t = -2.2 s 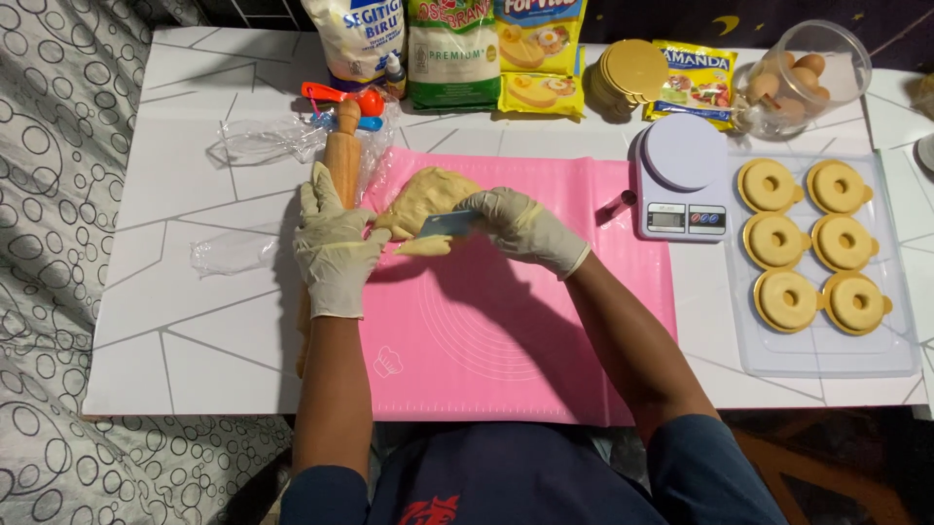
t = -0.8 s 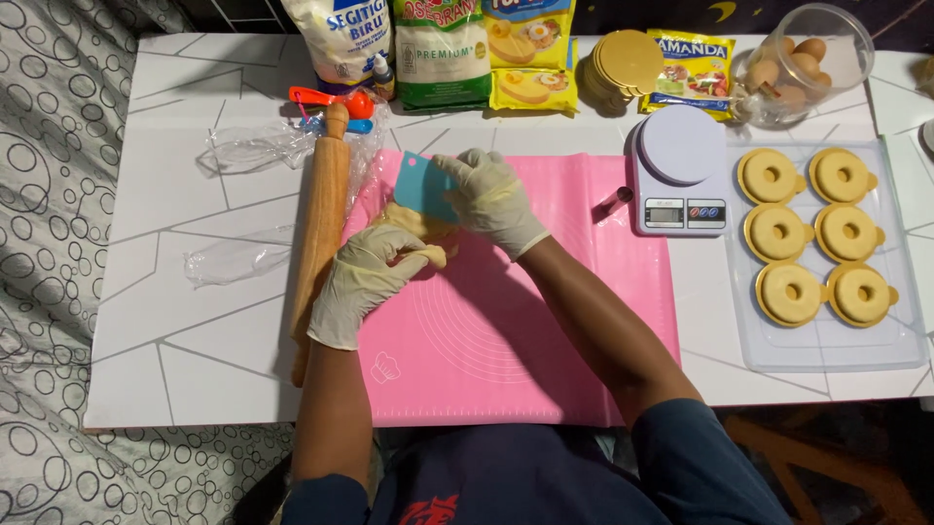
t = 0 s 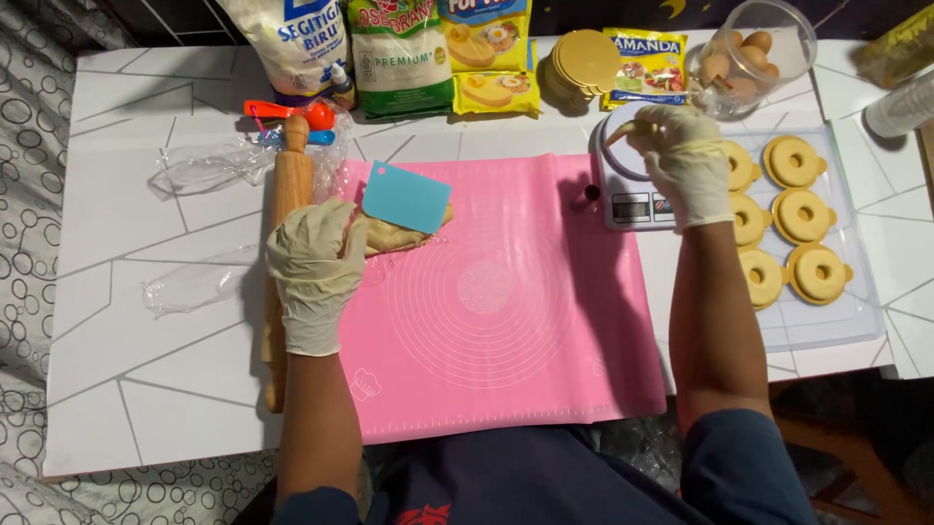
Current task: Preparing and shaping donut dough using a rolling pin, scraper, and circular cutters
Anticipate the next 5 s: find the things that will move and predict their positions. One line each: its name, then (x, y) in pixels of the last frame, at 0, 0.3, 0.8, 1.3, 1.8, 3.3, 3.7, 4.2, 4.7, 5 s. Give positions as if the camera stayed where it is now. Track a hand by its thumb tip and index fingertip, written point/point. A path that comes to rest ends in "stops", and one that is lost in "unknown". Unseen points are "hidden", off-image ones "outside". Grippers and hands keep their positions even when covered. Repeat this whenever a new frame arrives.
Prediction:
blue plastic dough scraper: (406, 197) (406, 197) (399, 196) (407, 216) (387, 236) (417, 243) (398, 245) (408, 243) (396, 211) (403, 210)
small dough portion: (630, 131) (644, 127) (655, 135) stops
left hand: (365, 223)/(352, 206) (357, 223)/(347, 208) (366, 239)/(357, 223) (355, 244)/(350, 223) (371, 235)/(356, 213) (378, 243)/(359, 220) (379, 242)/(363, 223) (375, 238)/(360, 219) (371, 226)/(352, 211) (373, 219)/(344, 192)
right hand: (631, 144)/(625, 112) (648, 130)/(655, 109) (418, 224)/(425, 160) (421, 219)/(419, 209) (404, 228)/(413, 236) (446, 239)/(462, 245) (418, 244)/(425, 244) (435, 242)/(438, 232) (420, 218)/(403, 182) (426, 298)/(425, 273)

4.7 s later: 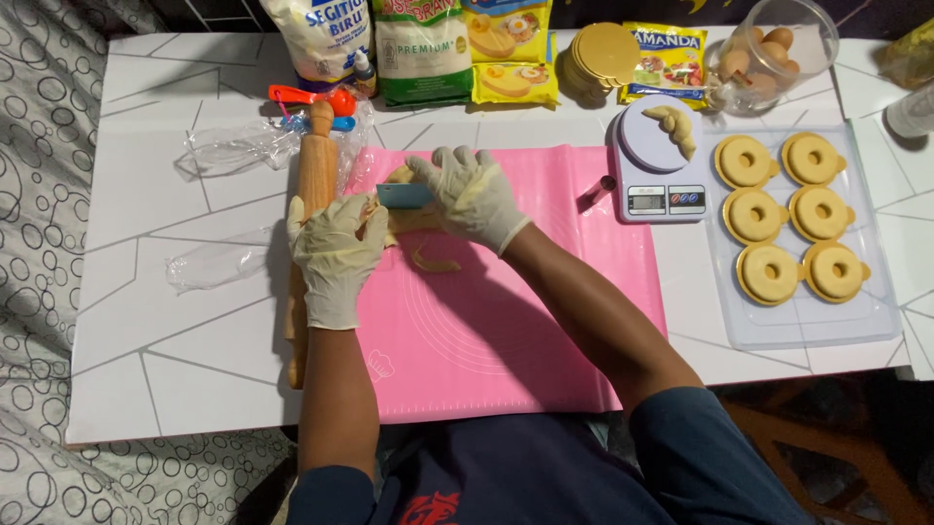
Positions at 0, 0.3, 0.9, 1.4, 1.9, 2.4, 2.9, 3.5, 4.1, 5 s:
blue plastic dough scraper: (412, 195) (418, 194) (418, 194) (418, 194) (418, 194) (400, 196) (420, 192) (419, 219) (436, 217) (430, 233)
thin dough strip: (430, 262) (422, 255) (661, 117) (655, 131) stops
left hand: (386, 210)/(368, 195) (389, 202)/(361, 175) (368, 190)/(341, 164) (387, 197)/(381, 178) (393, 215)/(395, 204) (364, 199)/(363, 188) (368, 205)/(365, 199) (390, 215)/(375, 205) stops
right hand: (434, 204)/(419, 167) (438, 283)/(438, 259) (664, 109)/(672, 110) (516, 270)/(508, 258) (490, 290)/(496, 288) (408, 223)/(402, 167) (431, 192)/(426, 181) (434, 216)/(436, 213) (450, 216)/(445, 210) (437, 224)/(429, 221)

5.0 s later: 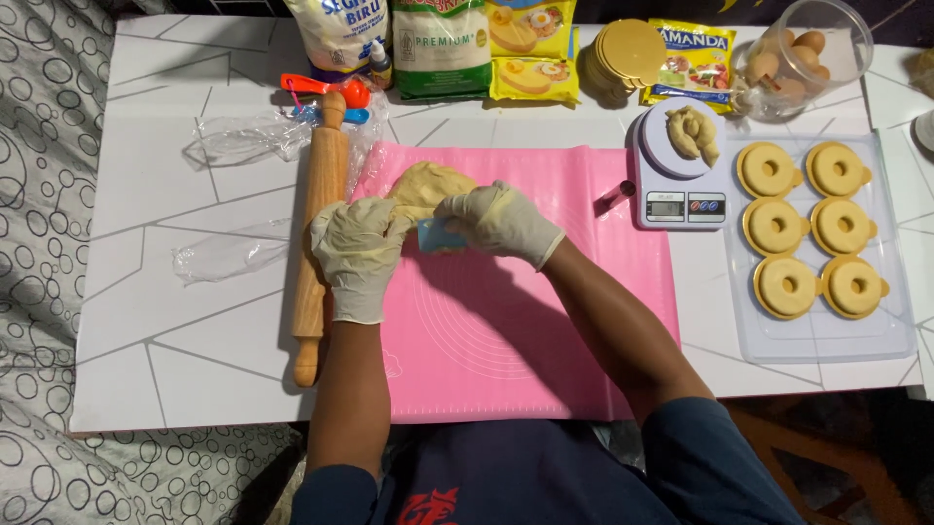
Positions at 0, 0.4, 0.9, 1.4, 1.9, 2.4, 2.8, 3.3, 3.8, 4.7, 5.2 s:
blue plastic dough scraper: (444, 233) (449, 227) (429, 206) (416, 202) (421, 199) (438, 225) (453, 213) (424, 232) (399, 240) (407, 231) (400, 250)
left hand: (406, 215)/(393, 202) (424, 218)/(417, 226) (399, 212)/(407, 225) (388, 204)/(392, 222) (390, 202)/(388, 224) (411, 231)/(395, 209) (378, 208)/(379, 192) (385, 224)/(376, 214) (381, 227)/(360, 200) (373, 228)/(373, 217) (382, 229)/(375, 216)
right hand: (451, 225)/(443, 221) (441, 215)/(444, 192) (423, 240)/(423, 236) (661, 138)/(668, 111) (743, 93)/(721, 93) (452, 239)/(443, 215) (465, 220)/(459, 211) (442, 232)/(439, 229) (417, 227)/(418, 229) (430, 233)/(432, 230) (423, 225)/(430, 231)

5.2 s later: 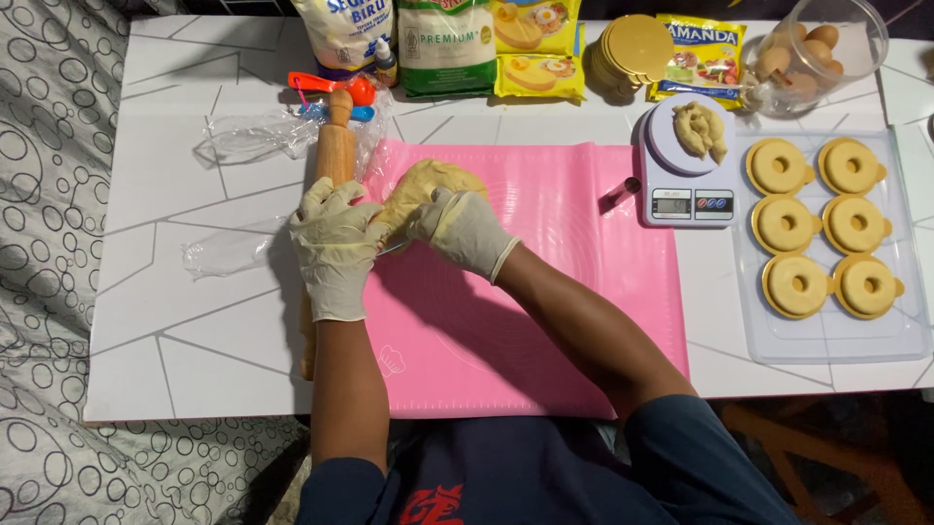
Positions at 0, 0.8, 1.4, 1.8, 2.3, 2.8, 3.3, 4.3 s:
blue plastic dough scraper: (403, 245) (433, 201) (413, 193) (415, 191) (420, 187) (413, 183) stops
small dough portion: (699, 130) (699, 130) (699, 130) (699, 130) (699, 130) (699, 130) (699, 130) (725, 128)
left hand: (385, 224)/(378, 212) (403, 199)/(404, 188) (375, 196)/(375, 186) (372, 198)/(373, 178) (405, 208)/(405, 196) (422, 205)/(421, 199) (425, 215)/(424, 209) (418, 213)/(424, 211)
right hand: (426, 221)/(433, 227) (421, 237)/(435, 237) (432, 255)/(428, 248) (720, 121)/(717, 111) (684, 171)/(668, 177) (539, 288)/(542, 283) (595, 255)/(590, 244) (714, 106)/(727, 103)

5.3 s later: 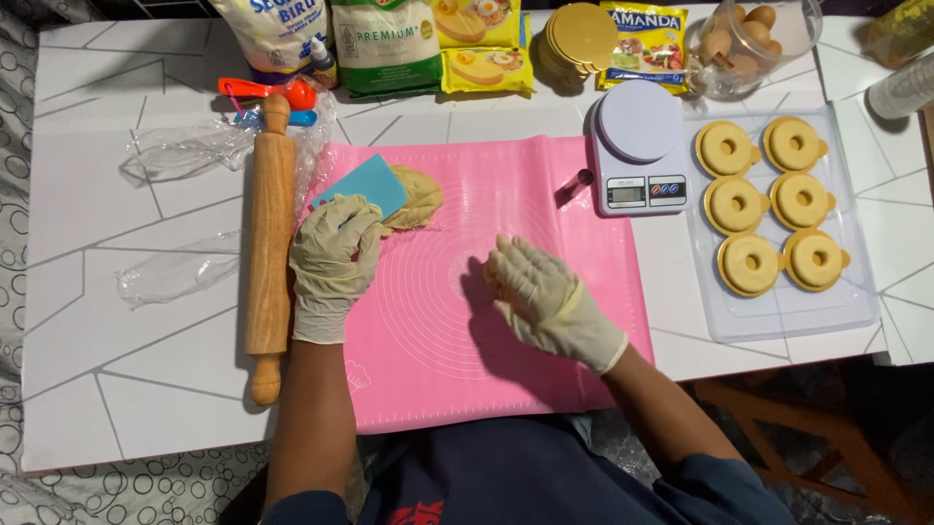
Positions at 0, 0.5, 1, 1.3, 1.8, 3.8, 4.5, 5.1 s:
right hand: (493, 304)/(484, 255) (504, 294)/(488, 266) (489, 295)/(475, 259) (481, 295)/(478, 266) (477, 327)/(477, 284) (504, 301)/(491, 269) (485, 293)/(476, 265) (505, 244)/(486, 253)

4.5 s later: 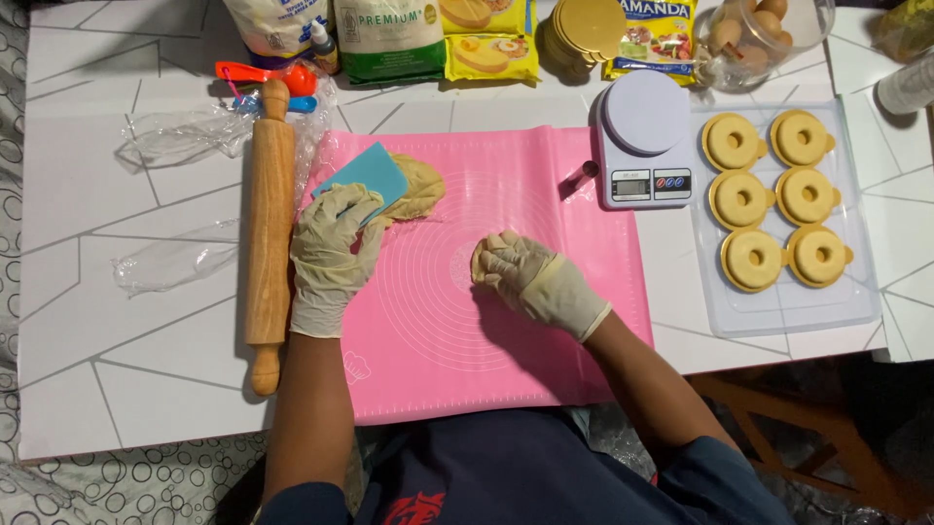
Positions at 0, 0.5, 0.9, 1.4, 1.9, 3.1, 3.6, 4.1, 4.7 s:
small dough portion: (489, 258) (486, 257) (488, 254) (498, 264) (501, 267) (499, 264) (512, 282) (514, 273) (514, 273)
left hand: (386, 216)/(381, 194) (384, 216)/(380, 196) (385, 215)/(381, 196) (387, 216)/(380, 197) (388, 213)/(381, 194) (408, 221)/(410, 202) (439, 242)/(422, 201) (420, 231)/(408, 191) (413, 219)/(397, 183)
right hand: (488, 286)/(479, 258) (509, 237)/(490, 245) (472, 300)/(474, 258) (483, 326)/(483, 288) (551, 284)/(522, 275) (474, 303)/(472, 251) (507, 316)/(492, 282) (554, 264)/(551, 231) (584, 222)/(577, 198)

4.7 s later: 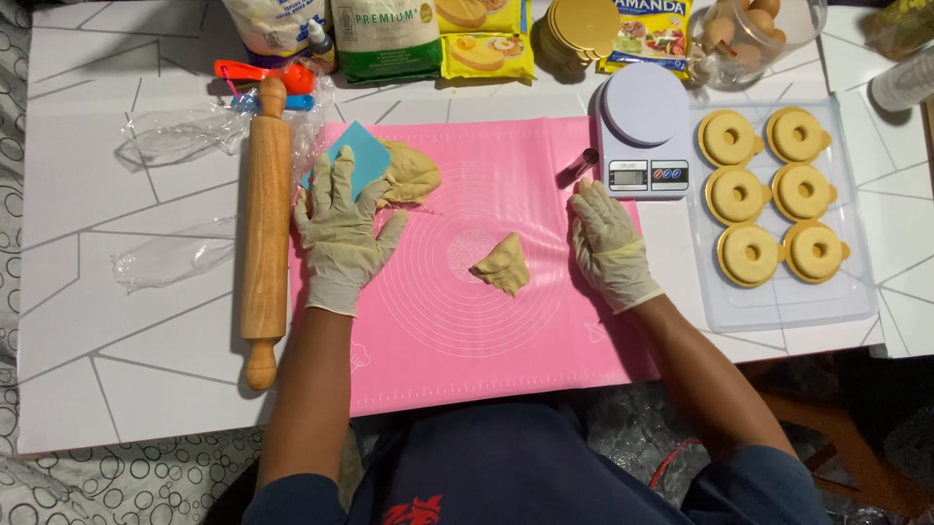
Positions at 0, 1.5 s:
left hand: (404, 219)/(389, 183) (454, 212)/(459, 168)
right hand: (575, 221)/(568, 198) (528, 315)/(502, 291)

